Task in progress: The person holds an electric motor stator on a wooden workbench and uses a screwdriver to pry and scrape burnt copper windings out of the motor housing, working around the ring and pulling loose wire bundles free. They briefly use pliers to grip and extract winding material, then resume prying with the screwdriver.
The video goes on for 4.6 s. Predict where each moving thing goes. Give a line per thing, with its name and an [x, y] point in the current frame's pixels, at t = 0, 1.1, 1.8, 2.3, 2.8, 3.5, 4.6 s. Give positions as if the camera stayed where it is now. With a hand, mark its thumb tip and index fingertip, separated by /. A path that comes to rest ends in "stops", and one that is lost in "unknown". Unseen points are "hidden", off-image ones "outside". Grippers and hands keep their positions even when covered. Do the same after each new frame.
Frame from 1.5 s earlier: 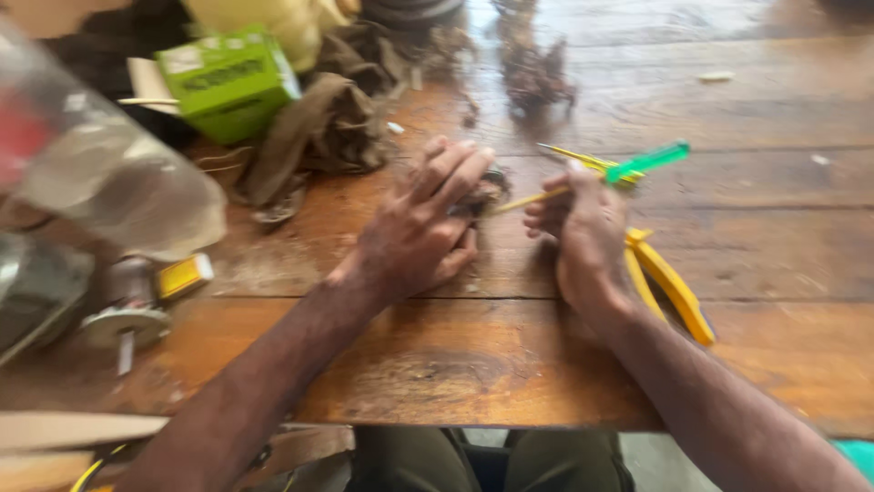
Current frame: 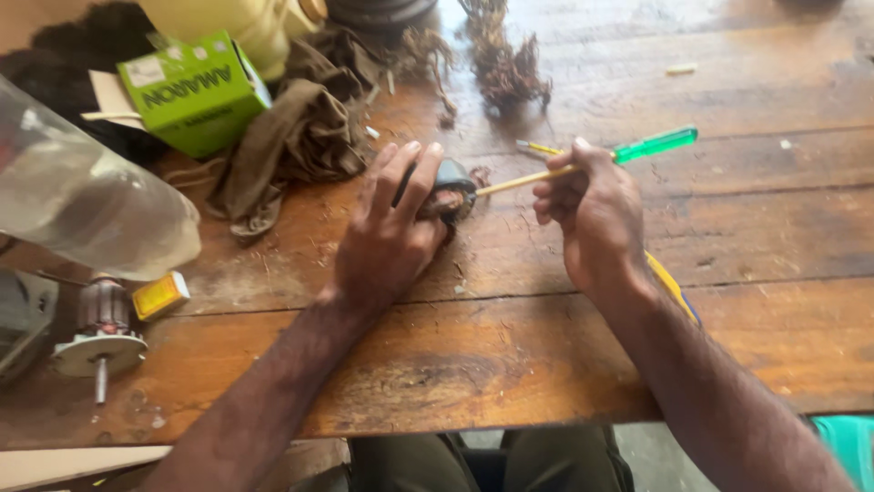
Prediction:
green-handled screwdriver: [590, 163] [570, 188] [524, 256] [546, 237] [536, 258] stops
left hand: [444, 205]/[426, 214] [448, 212]/[432, 206] [451, 214]/[429, 210] [442, 221]/[427, 217] [443, 212]/[424, 218] [446, 210]/[425, 211] [452, 210]/[439, 202]
right hand: [585, 146]/[559, 163] [518, 180]/[511, 189] [466, 242]/[460, 232] [482, 229]/[481, 219] [484, 250]/[470, 230] [472, 245]/[463, 232] [471, 242]/[477, 231]

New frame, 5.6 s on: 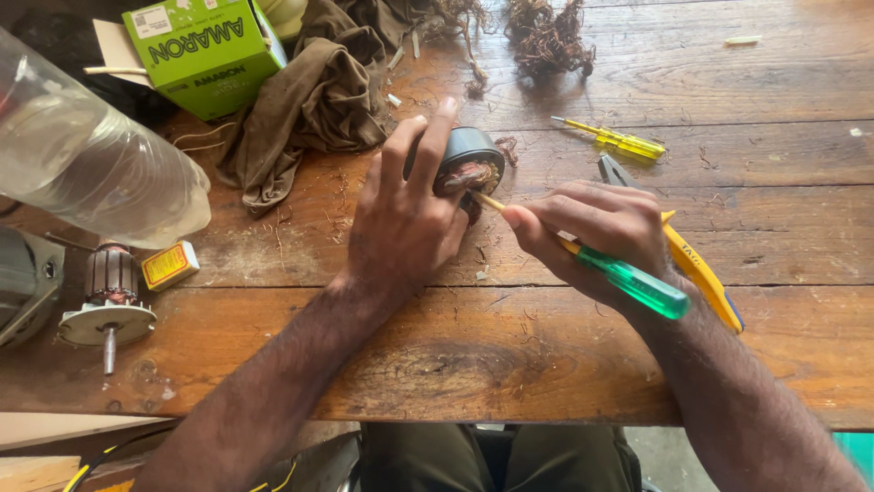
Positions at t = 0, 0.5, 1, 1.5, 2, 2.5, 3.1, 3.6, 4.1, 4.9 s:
green-handled screwdriver: [576, 250] [552, 246] [644, 218] [626, 247] [648, 202] [610, 264] [609, 251] [615, 225] [637, 231] [697, 321]
gray motor stator with copper windings: [464, 165] [467, 168] [473, 169] [481, 170] [487, 170] [487, 171] [492, 167] [496, 164] [489, 178] [495, 207]
left hand: [470, 203]/[456, 174] [459, 199]/[431, 195] [477, 221]/[448, 191] [493, 242]/[459, 199] [497, 240]/[453, 213] [499, 250]/[457, 211] [506, 224]/[495, 213] [509, 222]/[508, 205] [500, 206]/[499, 129] [518, 231]/[502, 171]
right hand: [508, 217]/[522, 227] [489, 218]/[498, 210] [595, 154]/[567, 189] [575, 186]/[559, 213] [609, 149]/[576, 204] [553, 211]/[555, 229] [548, 202]/[551, 218] [588, 248]/[598, 219] [655, 266]/[648, 242] [753, 336]/[688, 292]

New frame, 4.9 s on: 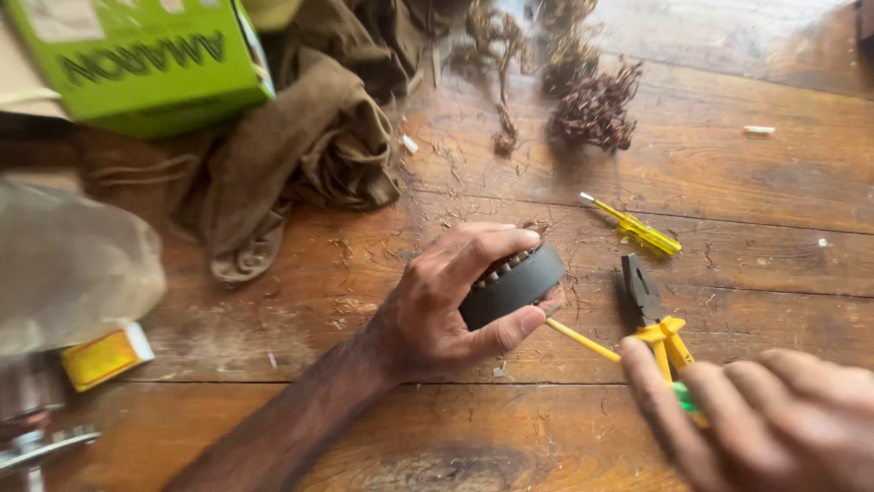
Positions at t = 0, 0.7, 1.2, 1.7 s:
green-handled screwdriver: [658, 381] [656, 350] [651, 341] [628, 324]
gray motor stator with copper windings: [512, 286] [504, 282] [495, 286] [484, 262]
left hand: [535, 318]/[524, 246] [517, 315]/[516, 243] [506, 317]/[509, 247] [482, 290]/[507, 222]
right hand: [702, 404]/[655, 354] [685, 383]/[638, 324] [634, 354]/[621, 340] [657, 349]/[595, 299]

